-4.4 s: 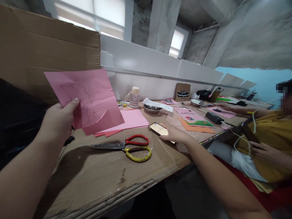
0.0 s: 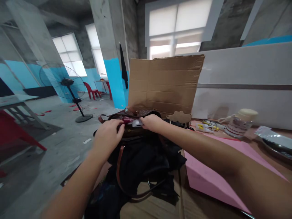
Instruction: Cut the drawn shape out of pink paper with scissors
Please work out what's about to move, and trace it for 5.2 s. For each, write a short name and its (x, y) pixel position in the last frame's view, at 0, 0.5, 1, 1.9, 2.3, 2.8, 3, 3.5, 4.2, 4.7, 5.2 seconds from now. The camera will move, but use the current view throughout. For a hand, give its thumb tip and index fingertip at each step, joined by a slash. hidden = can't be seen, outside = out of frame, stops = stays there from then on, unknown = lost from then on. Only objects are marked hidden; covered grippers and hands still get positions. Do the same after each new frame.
brown patterned handbag: (130, 122) (131, 126) (157, 134) (131, 126) (126, 126) (129, 123) (128, 124) (124, 125) (129, 126) stops
white digital timer: (137, 123) (181, 123) (211, 145) (199, 161) (199, 161) (199, 161) (199, 161) (204, 158) (211, 155) (205, 115) (194, 119)
left hand: (125, 125)/(125, 121) (130, 134)/(135, 128) (230, 140)/(217, 140) (119, 137)/(122, 135) (122, 143)/(126, 138) (138, 135)/(142, 132) (138, 131)/(139, 129) (154, 133)/(150, 134) (180, 137)/(179, 139) stops
right hand: (141, 126)/(141, 122) (194, 124)/(193, 127) (242, 152)/(229, 148) (153, 124)/(150, 122) (137, 114)/(138, 113) (137, 108)/(139, 107) (136, 109)/(136, 108) (206, 157)/(201, 151) (218, 152)/(208, 147) (210, 117)/(206, 111) (195, 119)/(195, 117)

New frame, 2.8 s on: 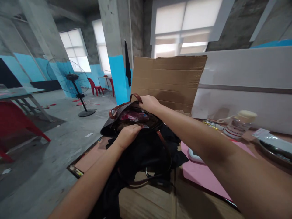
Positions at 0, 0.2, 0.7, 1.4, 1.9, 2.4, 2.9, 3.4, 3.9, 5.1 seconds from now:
pink paper with drawn shape: (203, 173) (203, 173) (203, 173) (203, 173) (203, 173) (203, 173) (203, 173) (203, 168) (200, 164) (246, 174)
red and yellow scissors: (245, 210) (245, 210) (245, 210) (245, 210) (245, 210) (245, 210) (245, 210) (245, 210) (246, 211) outside
white digital timer: (195, 156) (195, 156) (200, 154) (207, 152) (205, 115) (194, 118) (196, 120) stops
left hand: (138, 129)/(142, 127) (139, 126)/(140, 125) (154, 128)/(150, 129) (178, 134)/(178, 136) (178, 134)/(179, 137) (177, 134)/(178, 137) (178, 135)/(178, 137) (201, 152)/(196, 148) (199, 165)/(187, 147) (245, 170)/(231, 164)
right hand: (139, 104)/(140, 103) (138, 105)/(138, 104) (201, 152)/(198, 147) (214, 149)/(205, 144) (209, 116)/(206, 111) (195, 118)/(195, 116) (238, 145)/(227, 136) outside/(275, 186) outside outside

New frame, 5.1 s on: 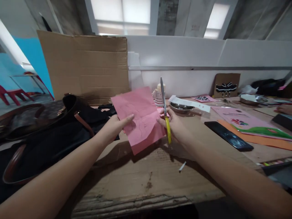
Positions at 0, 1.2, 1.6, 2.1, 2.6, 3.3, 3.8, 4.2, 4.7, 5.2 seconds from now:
pink paper with drawn shape: (139, 119) (105, 96) (106, 97) (106, 97) (106, 98) (114, 102) (115, 103) (114, 102) (118, 100) (126, 103)
red and yellow scissors: (166, 114) (158, 128) (157, 129) (157, 129) (157, 129) (157, 129) (160, 123) (151, 121) (149, 124) (153, 123)
left hand: (135, 115)/(136, 117) (105, 101)/(105, 100) (106, 100)/(106, 100) (105, 100)/(104, 98) (105, 100)/(104, 98) (111, 102)/(111, 101) (109, 101)/(111, 101) (108, 102)/(110, 100) (114, 103)/(116, 101) (124, 105)/(126, 109)
right hand: (155, 118)/(163, 115) (163, 132)/(156, 124) (179, 171)/(179, 165) (202, 186)/(206, 193) (184, 155)/(185, 159) (176, 138)/(169, 130) (164, 129)/(160, 119) (166, 113)/(147, 124) (161, 118)/(153, 140) (160, 120)/(150, 132)

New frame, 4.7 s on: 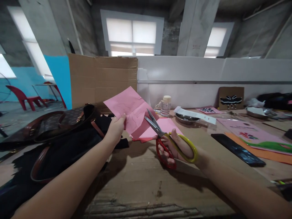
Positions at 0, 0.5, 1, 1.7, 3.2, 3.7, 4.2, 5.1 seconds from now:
pink paper with drawn shape: (131, 111) (138, 114) (138, 113) (136, 115) (140, 116) (142, 116) (141, 117) (140, 121)
left hand: (127, 113)/(129, 112) (137, 116)/(137, 119) (135, 115)/(135, 118) (132, 114)/(133, 118) (139, 116)/(137, 121) (137, 116)/(136, 118) (136, 116)/(134, 120) (134, 115)/(133, 117)
right hand: (170, 128)/(163, 149) (169, 130)/(159, 141) (167, 133)/(164, 149) (164, 136)/(163, 148) (165, 135)/(165, 149) (168, 136)/(163, 148) (166, 137)/(165, 148) unknown

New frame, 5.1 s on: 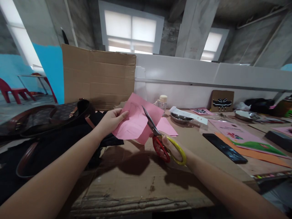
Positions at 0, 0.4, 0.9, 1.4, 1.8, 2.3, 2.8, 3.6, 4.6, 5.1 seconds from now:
pink paper with drawn shape: (136, 119) (137, 119) (136, 120) (137, 125) (146, 122) (149, 120) (138, 115) (141, 115) (140, 115) (135, 108)
red and yellow scissors: (157, 133) (156, 134) (157, 134) (156, 133) (161, 130) (165, 135) (159, 130) (162, 128) stops
left hand: (131, 112)/(130, 115) (130, 112)/(128, 118) (129, 112)/(128, 118) (133, 117)/(131, 121) (134, 118)/(142, 127) (154, 137)/(156, 129) (131, 115)/(130, 119) (135, 116)/(131, 124) (136, 115)/(131, 121) (135, 118)/(134, 118)

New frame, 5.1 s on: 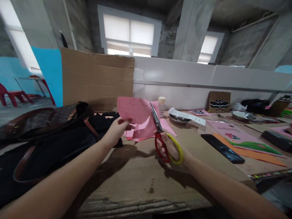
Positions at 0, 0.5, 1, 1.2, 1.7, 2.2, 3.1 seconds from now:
pink paper with drawn shape: (134, 110) (127, 104) (126, 104) (127, 104) (131, 111) (127, 105) (127, 105)
red and yellow scissors: (160, 129) (157, 131) (156, 133) stops
left hand: (134, 120)/(133, 120) (131, 115)/(127, 120) (129, 114)/(127, 117) (130, 113)/(127, 117) (128, 113)/(126, 119) (126, 110)/(124, 118) (126, 111)/(123, 122)
right hand: (160, 134)/(156, 138) (161, 134)/(154, 139) (164, 135)/(151, 140) (164, 137)/(154, 145) (162, 135)/(154, 145) (160, 139)/(155, 145) (160, 141)/(152, 143)

